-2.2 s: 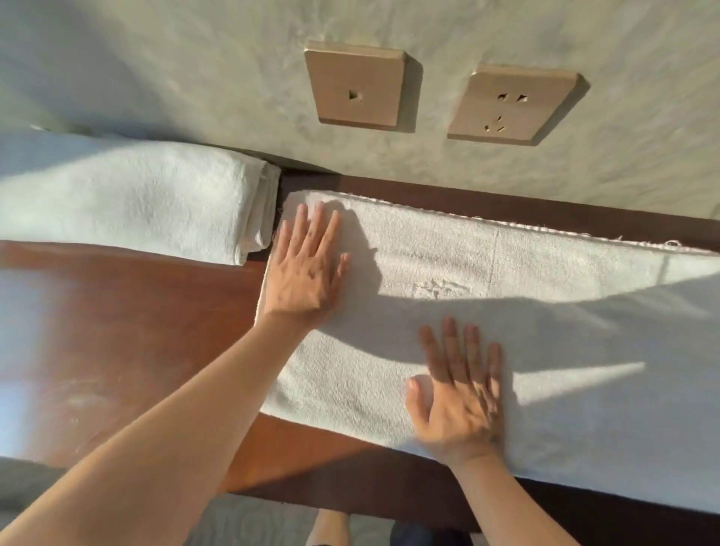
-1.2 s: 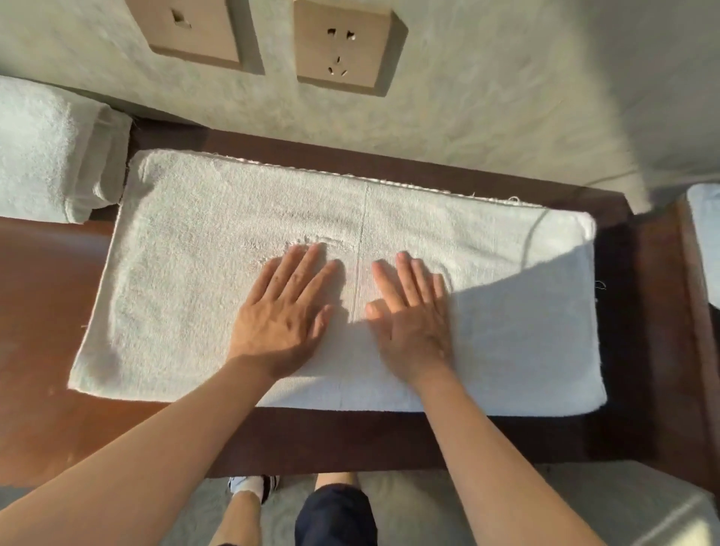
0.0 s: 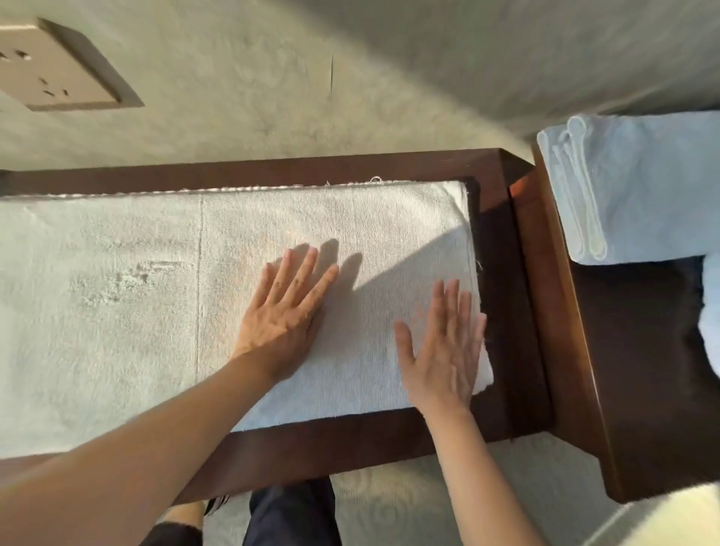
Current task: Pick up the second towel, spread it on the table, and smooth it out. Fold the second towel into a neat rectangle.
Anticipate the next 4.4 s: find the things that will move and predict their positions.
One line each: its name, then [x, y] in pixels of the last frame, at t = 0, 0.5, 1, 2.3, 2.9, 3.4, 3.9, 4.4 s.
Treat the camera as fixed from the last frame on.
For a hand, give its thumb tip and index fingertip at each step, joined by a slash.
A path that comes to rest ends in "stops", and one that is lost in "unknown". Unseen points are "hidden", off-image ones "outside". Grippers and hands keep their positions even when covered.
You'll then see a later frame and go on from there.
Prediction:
white towel with worn patch: [200, 315] [210, 315] [64, 332] outside [37, 336] [2, 331] stops
left hand: [324, 307]/[330, 263] [313, 343]/[322, 316] outside/[26, 292] outside outside [49, 366]/[26, 316] [55, 343]/[22, 295] [51, 344]/[18, 293]
right hand: [405, 320]/[446, 284] [450, 314]/[456, 340] [47, 285]/[82, 284] [66, 304]/[63, 269] [126, 312]/[155, 278] [70, 325]/[51, 279] [79, 289]/[72, 234] [116, 305]/[129, 252]

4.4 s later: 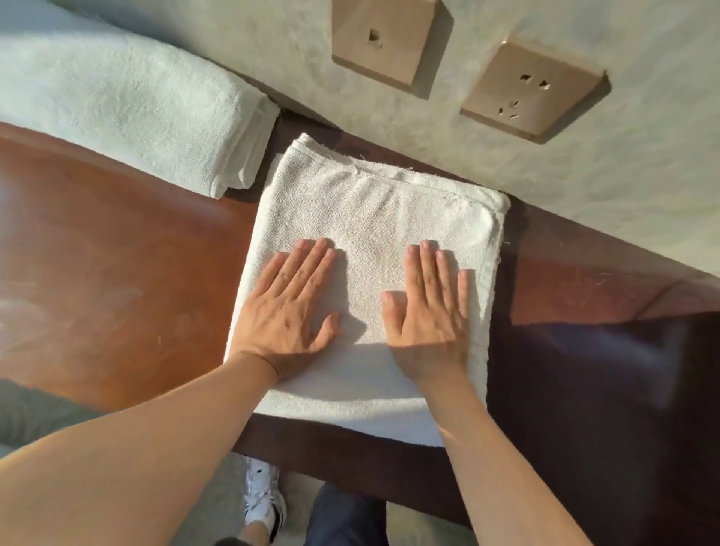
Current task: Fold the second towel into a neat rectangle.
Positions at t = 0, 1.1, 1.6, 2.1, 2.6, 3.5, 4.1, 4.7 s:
white towel with worn patch: [369, 293] [369, 293] [369, 293] [369, 293] [369, 293] [346, 323] [386, 239] [382, 251]
left hand: [335, 305]/[325, 247] [336, 320]/[335, 270] [269, 347]/[264, 294] [348, 180]/[338, 139] [314, 357]/[310, 305] [262, 408]/[276, 362] [334, 153]/[323, 168] [362, 211]/[364, 165]
right hand: [392, 294]/[420, 252] [367, 342]/[392, 294] [366, 341]/[393, 296] [362, 341]/[390, 292] [366, 338]/[392, 291] [364, 436]/[378, 402] [438, 195]/[487, 212] [379, 213]/[394, 180]

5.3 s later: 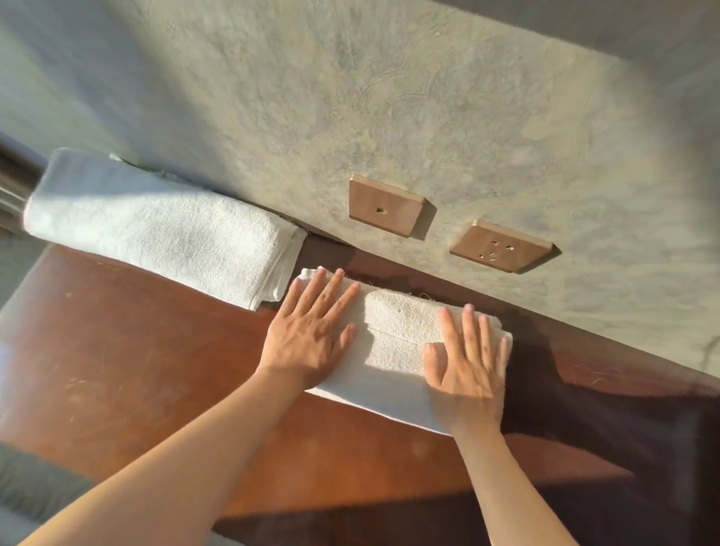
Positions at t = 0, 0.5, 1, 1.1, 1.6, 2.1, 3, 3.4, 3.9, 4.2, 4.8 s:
white towel with worn patch: [394, 349] [391, 357] [312, 341] [261, 309] [174, 230] [175, 225] [140, 210] [111, 192] [144, 217] [148, 222] [147, 223]
left hand: [352, 321]/[353, 279] [318, 306]/[295, 322] [182, 259]/[203, 278] [111, 218]/[141, 253] [64, 132]/[84, 170] [76, 136]/[93, 173] [48, 124]/[78, 157] [4, 114]/[56, 145] [66, 145]/[63, 174] [58, 154]/[44, 158] [117, 187]/[134, 157]
right hand: [435, 346]/[451, 310] [474, 343]/[493, 339] [404, 318]/[395, 338] [349, 279]/[362, 296] [260, 195]/[300, 222] [219, 195]/[270, 239] [190, 203]/[194, 210] [160, 175]/[171, 184] [226, 230]/[210, 236] [228, 235]/[260, 252] [229, 231]/[265, 206]

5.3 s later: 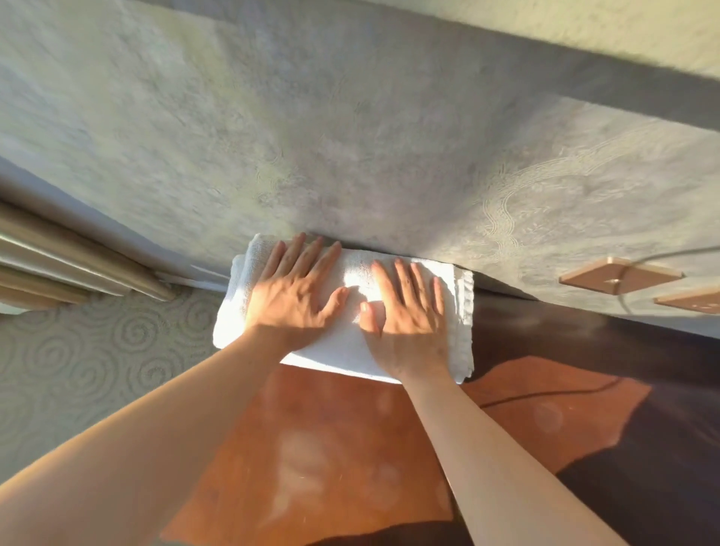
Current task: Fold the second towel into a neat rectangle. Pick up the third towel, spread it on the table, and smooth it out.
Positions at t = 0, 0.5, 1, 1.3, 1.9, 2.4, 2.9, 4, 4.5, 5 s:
left hand: [344, 288]/[331, 245] [369, 302]/[362, 254] outside outside unknown
right hand: [371, 306]/[380, 266] [395, 311]/[403, 269] outside outside unknown

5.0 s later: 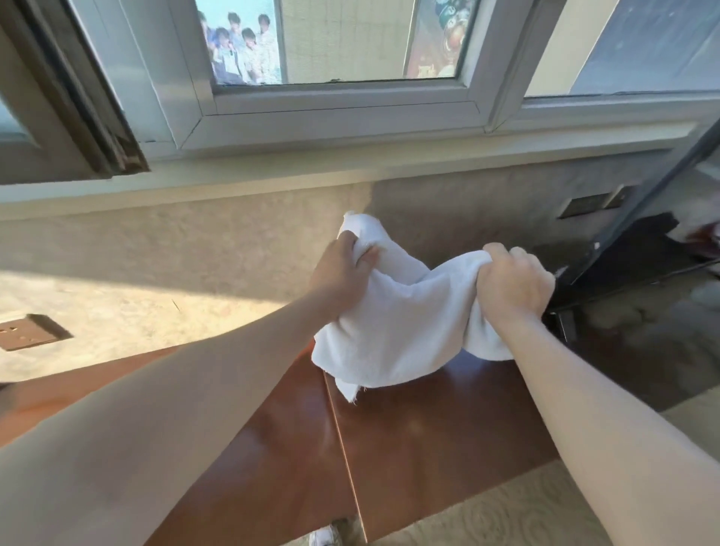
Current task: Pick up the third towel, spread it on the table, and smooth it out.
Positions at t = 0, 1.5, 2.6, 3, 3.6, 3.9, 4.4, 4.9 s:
white towel with frayed edges: [399, 315] [424, 264] [438, 161] [355, 207] [220, 281] [147, 322] outside [63, 485]
small white frayed cloth: hidden hidden [389, 316] [398, 325] [408, 334] stops
left hand: [370, 247]/[353, 258] [417, 178]/[396, 194] [417, 266]/[391, 238] unknown
right hand: [502, 269]/[493, 254] [533, 238]/[523, 231] [529, 52]/[503, 73] unknown

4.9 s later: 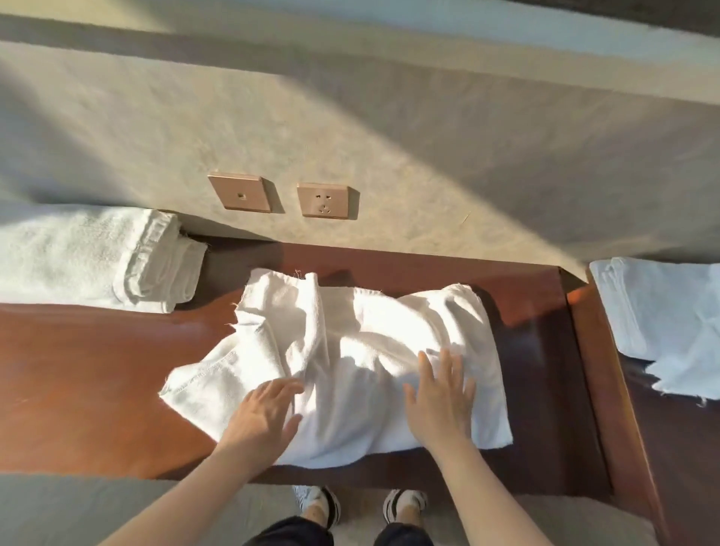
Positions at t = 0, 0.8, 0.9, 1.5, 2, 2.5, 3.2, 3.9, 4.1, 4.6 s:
white towel with frayed edges: [354, 366] [354, 366] [383, 326] [369, 343] [353, 340] [324, 337] [325, 349] stops
left hand: [298, 419]/[301, 393] [280, 348]/[243, 316] [268, 363]/[247, 350] [275, 421]/[253, 436] [261, 419]/[249, 446] [214, 415]/[193, 444] [216, 447]/[207, 455] [218, 453]/[191, 475] [212, 479]/[185, 497] [193, 435]/[177, 462]
right hand: [406, 383]/[421, 352] [385, 332]/[396, 304] [362, 358]/[374, 330] [272, 345]/[273, 320] [237, 356]/[218, 362] [234, 285]/[221, 268] [252, 277]/[259, 277] [258, 304]/[261, 297] [237, 360]/[236, 360] [268, 292]/[271, 291]

